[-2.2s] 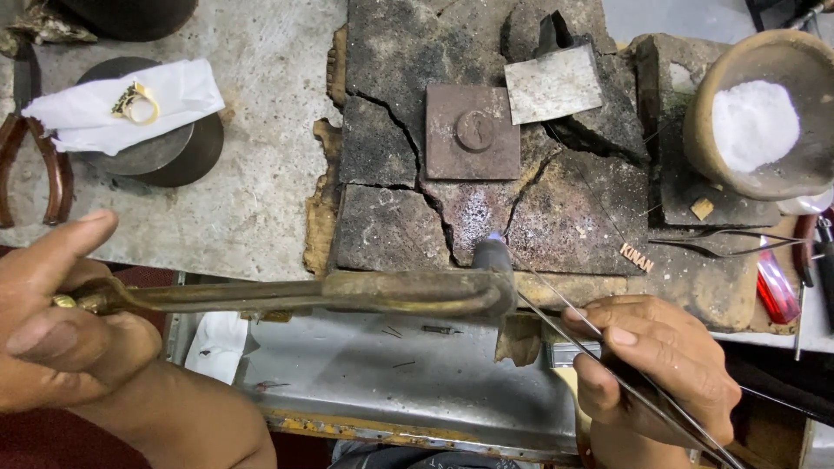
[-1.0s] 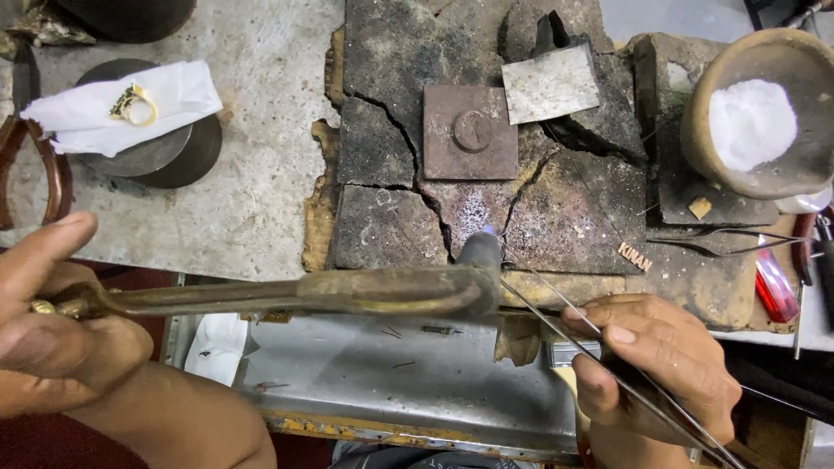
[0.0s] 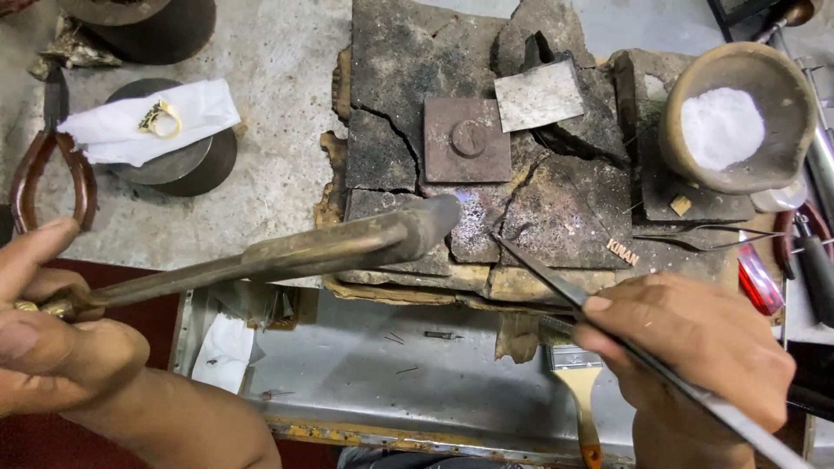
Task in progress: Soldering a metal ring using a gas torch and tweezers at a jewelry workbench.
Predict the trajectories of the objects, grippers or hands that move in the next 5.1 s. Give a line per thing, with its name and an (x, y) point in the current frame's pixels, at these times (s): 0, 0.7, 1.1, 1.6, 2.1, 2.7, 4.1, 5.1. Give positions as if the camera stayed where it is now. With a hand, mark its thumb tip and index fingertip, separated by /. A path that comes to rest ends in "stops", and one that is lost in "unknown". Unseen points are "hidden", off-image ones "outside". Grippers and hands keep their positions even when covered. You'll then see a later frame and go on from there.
brass gas torch: (248, 263) (235, 243) (250, 229) (258, 226) (259, 228) (259, 230) (281, 267) (272, 292)
long steel tweezers: (645, 354) (674, 339) (763, 268) (813, 241) (819, 237) outside (659, 302) (676, 306)
dark open metal ring: (495, 227) (481, 237) (620, 128) (693, 89) (710, 86) (731, 88) (487, 230) (487, 230)
left hand: outside/(59, 234) outside/(47, 236) outside/(63, 213) (16, 292)/(82, 213) (17, 292)/(76, 215) (5, 298)/(79, 216) (32, 297)/(98, 217) (32, 314)/(102, 226)
right hand: (574, 327)/(600, 310) (579, 316)/(588, 302) (833, 381)/(796, 289) outside/(771, 277) outside/(772, 287) outside/(773, 293) (626, 278)/(645, 261) (660, 315)/(672, 273)

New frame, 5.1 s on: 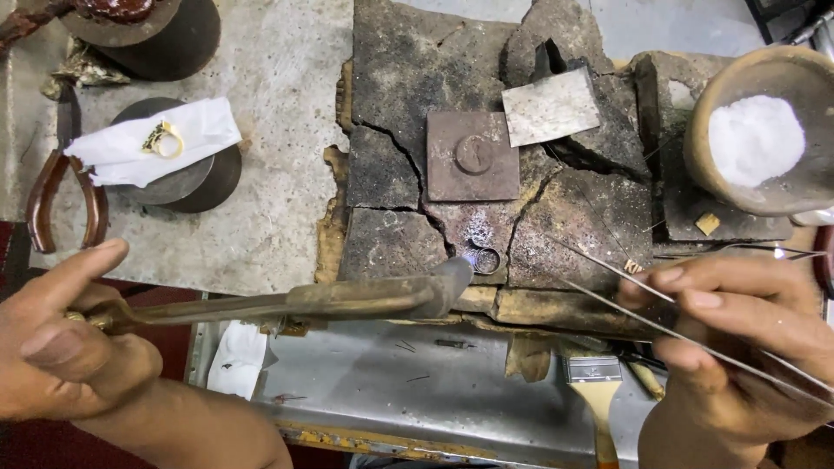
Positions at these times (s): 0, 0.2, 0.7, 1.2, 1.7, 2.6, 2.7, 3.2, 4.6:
brass gas torch: (274, 305) (279, 315) (270, 300) (274, 295) (281, 304) (273, 278) (273, 278) (287, 290) (283, 294)
long steel tweezers: (697, 332) (685, 319) (669, 321) (673, 314) (661, 325) (663, 327) (664, 327) (663, 327) (576, 362)
left hand: (31, 337)/(108, 240) (27, 339)/(107, 242) (20, 335)/(98, 241) (21, 330)/(100, 238) (28, 337)/(104, 240) (22, 323)/(99, 234) (29, 320)/(103, 235) (42, 318)/(114, 235) (23, 335)/(98, 242)
right hand: (679, 342)/(694, 296) (679, 331)/(695, 295) (623, 314)/(655, 301) (641, 309)/(667, 300) (628, 317)/(653, 305) (617, 316)/(643, 298) (618, 315)/(645, 298) (617, 317)/(647, 304) (555, 366)/(590, 368)

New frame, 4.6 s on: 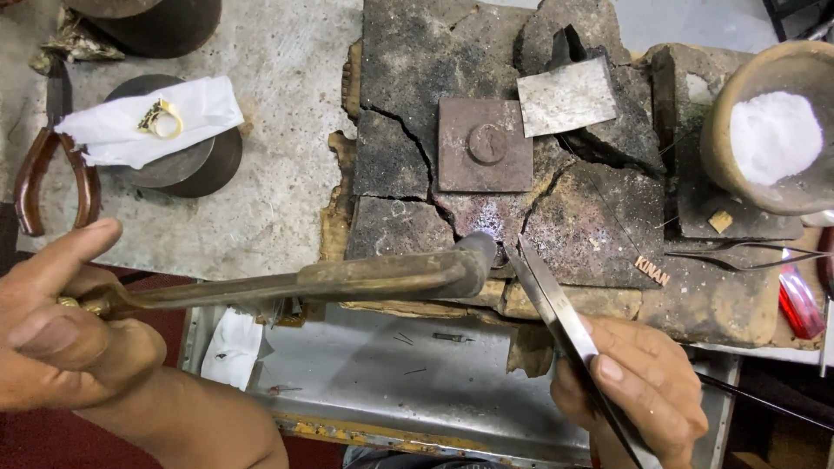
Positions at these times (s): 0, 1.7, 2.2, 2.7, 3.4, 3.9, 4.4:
brass gas torch: (287, 284) hidden hidden hidden (268, 276) (288, 278) (287, 295)
long steel tweezers: (586, 358) outside outside outside (650, 386) (631, 362) (622, 361)
right hand: (563, 362)/(601, 365) outside outside outside (640, 386)/(647, 346) (614, 360)/(668, 350) (607, 357)/(660, 350)

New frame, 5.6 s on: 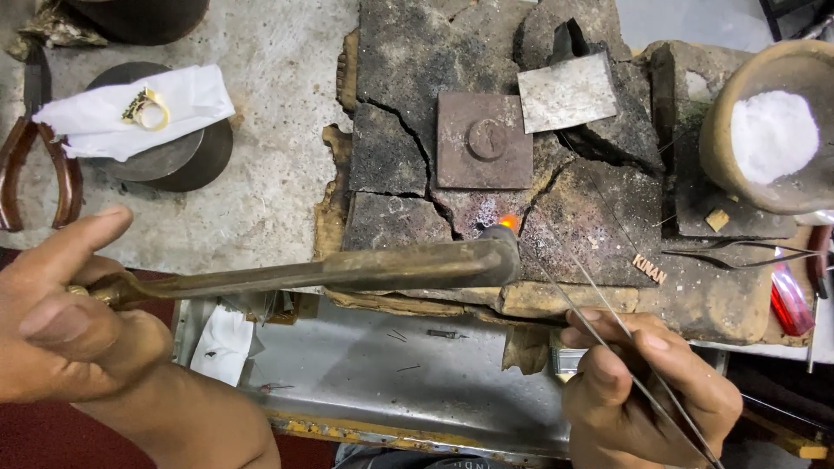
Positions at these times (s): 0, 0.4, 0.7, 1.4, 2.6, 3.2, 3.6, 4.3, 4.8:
brass gas torch: (306, 274) (323, 288) (317, 299) (312, 281) (320, 277) (270, 274) (308, 276) (295, 274) (306, 276)
long steel tweezers: (632, 358) (638, 354) (649, 364) (645, 364) (635, 366) (627, 353) stops
left hand: (28, 307)/(109, 218) (59, 307)/(131, 217) (58, 309)/(127, 214) (50, 305)/(123, 209) (40, 310)/(122, 216) outside/(73, 221) (29, 310)/(107, 221) (12, 313)/(87, 216) (27, 312)/(106, 223)
right hand: (614, 353)/(662, 346) (628, 356)/(682, 354) (627, 353)/(683, 354) (625, 356)/(680, 354) (610, 358)/(662, 350) (611, 357)/(658, 343) (606, 356)/(653, 339) stops

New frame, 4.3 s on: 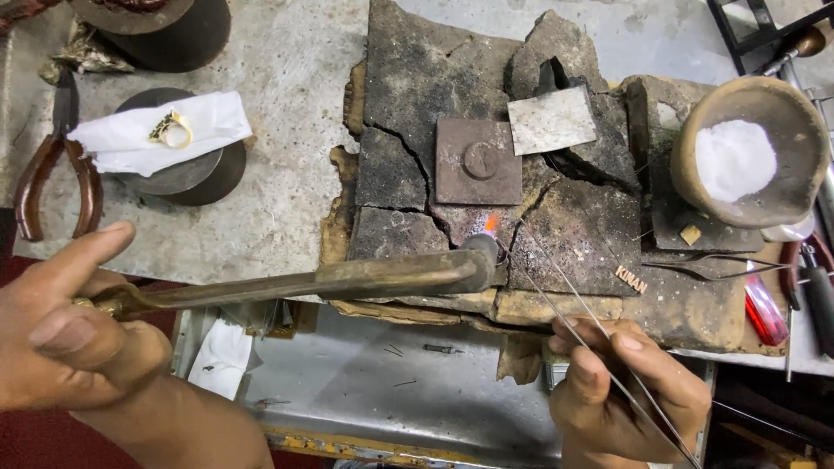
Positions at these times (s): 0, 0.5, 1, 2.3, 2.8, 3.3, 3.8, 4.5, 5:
brass gas torch: (300, 284) (310, 285) (301, 284) (301, 279) (313, 282) (314, 280) (323, 277) (317, 281) (274, 275)
long steel tweezers: (607, 354) (608, 360) (608, 357) (607, 354) (603, 357) (595, 352) (591, 349) (589, 348) (609, 353)
left hand: (40, 313)/(106, 226) (57, 312)/(126, 233) (46, 315)/(115, 229) (48, 308)/(114, 224) (70, 302)/(128, 221) (68, 304)/(129, 222) (76, 304)/(137, 223) (67, 305)/(132, 225) (36, 312)/(97, 230)
right hand: (593, 357)/(638, 344) (591, 358)/(634, 343) (592, 361)/(638, 346) (589, 360)/(634, 348) (585, 359)/(625, 356) (580, 362)/(617, 363) (573, 362)/(613, 362) (572, 361)/(611, 359) (608, 377)/(643, 360)

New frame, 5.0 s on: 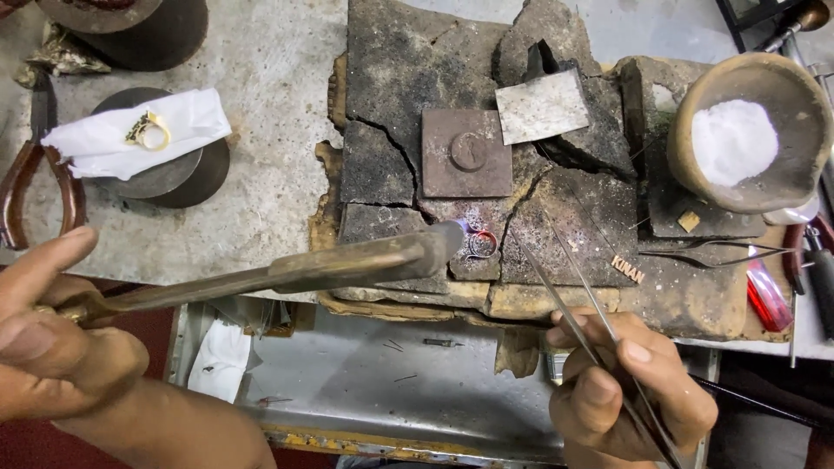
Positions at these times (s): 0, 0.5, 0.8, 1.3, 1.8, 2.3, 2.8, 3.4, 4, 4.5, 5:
brass gas torch: (261, 278) (257, 265) (256, 271) (257, 276) (333, 283) (395, 282) (392, 286) (408, 285) (410, 288) (412, 289) (418, 282)
long steel tweezers: (602, 349) (623, 368) (635, 379) (650, 351) (723, 367) (733, 371) (718, 364) (725, 369) stops
left hand: (8, 326)/(76, 238) outside/(63, 232) outside/(62, 237) outside/(63, 238) (89, 317)/(152, 226) (175, 300)/(223, 223) (166, 300)/(218, 224) (181, 296)/(228, 230) (183, 297)/(231, 226) (188, 297)/(234, 226) (191, 293)/(238, 223)
right hand: (602, 374)/(638, 355) (628, 390)/(623, 386) (600, 373)/(635, 343) (614, 326)/(636, 306) (715, 364)/(740, 353) (719, 357)/(739, 345) (699, 358)/(728, 343) (703, 355)/(727, 339) (706, 353)/(730, 343) (709, 354)/(738, 344) (706, 352)/(732, 340)

